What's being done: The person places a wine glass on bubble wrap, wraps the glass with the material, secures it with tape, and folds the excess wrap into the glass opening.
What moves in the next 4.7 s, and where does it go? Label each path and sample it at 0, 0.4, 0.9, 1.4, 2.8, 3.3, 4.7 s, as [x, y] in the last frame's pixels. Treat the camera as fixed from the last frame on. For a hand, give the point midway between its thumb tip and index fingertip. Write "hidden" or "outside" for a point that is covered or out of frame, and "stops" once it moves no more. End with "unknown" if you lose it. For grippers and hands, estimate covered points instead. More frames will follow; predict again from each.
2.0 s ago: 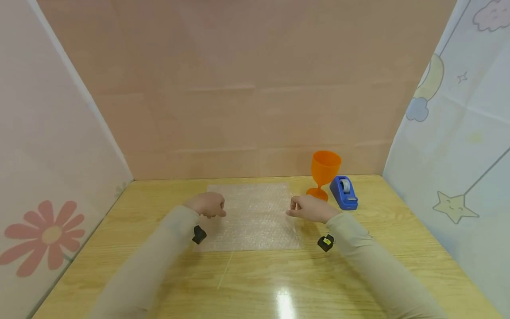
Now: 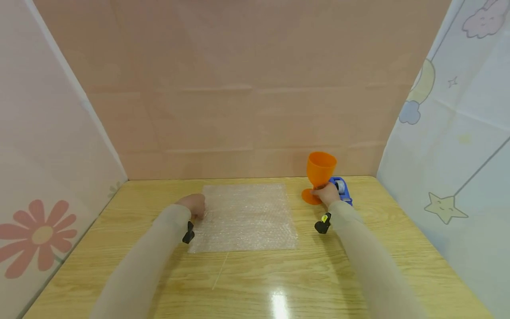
orange plastic wine glass: [319, 175] [319, 175] [319, 176] [315, 168] stops
clear bubble wrap sheet: [244, 215] [244, 215] [244, 215] [244, 215] [245, 216] [260, 217] [283, 217]
left hand: [201, 217] [200, 219] [199, 219] [201, 218] [209, 218] [227, 219] [239, 225]
right hand: [319, 191] [318, 193] [317, 193] [310, 185] stops

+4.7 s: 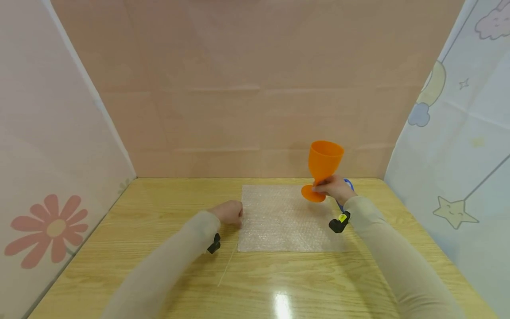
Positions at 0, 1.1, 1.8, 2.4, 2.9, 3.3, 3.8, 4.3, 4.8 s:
orange plastic wine glass: [323, 167] [313, 171] [263, 202] [260, 209] stops
left hand: [244, 224] [246, 223] [246, 223] [247, 224] [246, 225] [243, 210] [241, 201] [250, 199] [259, 204]
right hand: [318, 189] [308, 195] [266, 231] [264, 235] stops

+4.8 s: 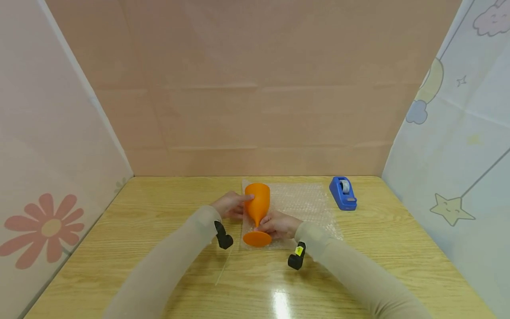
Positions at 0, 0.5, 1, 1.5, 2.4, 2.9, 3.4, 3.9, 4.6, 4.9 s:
orange plastic wine glass: [257, 208] [257, 207] [257, 208] [259, 208] [262, 209] [262, 209] [263, 209] [264, 208] [266, 209] [269, 209]
right hand: [261, 233] [267, 209] [262, 201] [266, 201] [275, 194] [271, 195] [273, 195] [273, 195] [276, 198] [279, 199]

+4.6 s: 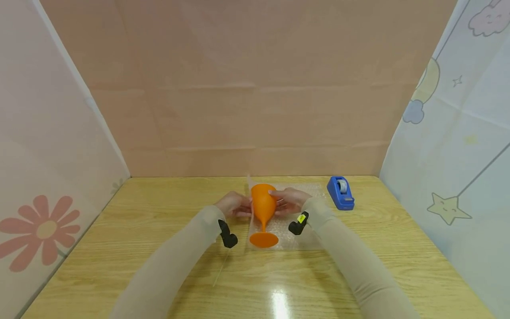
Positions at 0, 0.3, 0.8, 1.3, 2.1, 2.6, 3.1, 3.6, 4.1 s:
orange plastic wine glass: [264, 209] [267, 209] [270, 209] [270, 209] [271, 209] [274, 209] [276, 209] [275, 209] [268, 211]
left hand: [257, 204] [260, 201] [263, 201] [264, 201] [264, 201] [269, 200] [273, 200] [271, 200] [265, 200]
right hand: [273, 198] [277, 199] [280, 199] [281, 198] [278, 202] [282, 203] [285, 204] [285, 204] [277, 206]

